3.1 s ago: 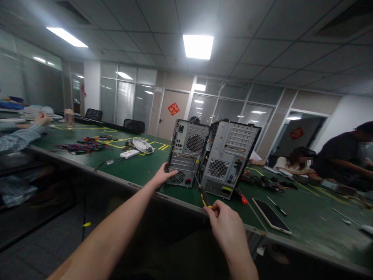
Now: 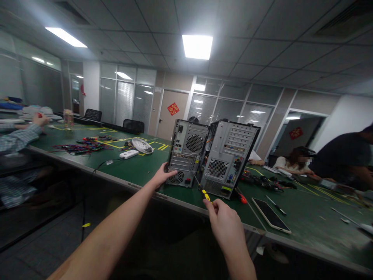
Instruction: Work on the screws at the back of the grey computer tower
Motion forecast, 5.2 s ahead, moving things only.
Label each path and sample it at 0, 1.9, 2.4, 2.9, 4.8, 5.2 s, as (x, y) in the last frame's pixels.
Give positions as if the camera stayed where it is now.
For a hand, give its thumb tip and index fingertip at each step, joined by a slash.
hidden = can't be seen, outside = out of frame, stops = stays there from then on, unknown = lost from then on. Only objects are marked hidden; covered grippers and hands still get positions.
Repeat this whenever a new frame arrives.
right hand: (206, 201)/(210, 213) (206, 204)/(212, 210) (208, 202)/(210, 204) (213, 199)/(209, 192) (211, 191)/(216, 197) (211, 191)/(216, 197)

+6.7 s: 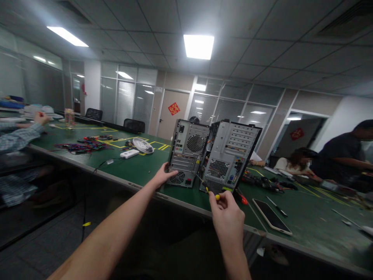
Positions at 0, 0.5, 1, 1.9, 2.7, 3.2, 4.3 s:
right hand: (211, 192)/(216, 201) (211, 192)/(216, 201) (210, 193)/(215, 201) (212, 202)/(210, 200) (206, 199)/(208, 202) (205, 195)/(207, 201) (205, 195)/(208, 200)

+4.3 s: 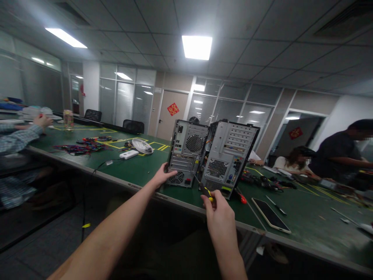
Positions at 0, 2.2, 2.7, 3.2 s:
yellow and black screwdriver: (205, 190) (201, 195) stops
right hand: (204, 195)/(207, 200) (201, 204)/(203, 203) (202, 208)/(202, 207) (204, 207)/(203, 206)

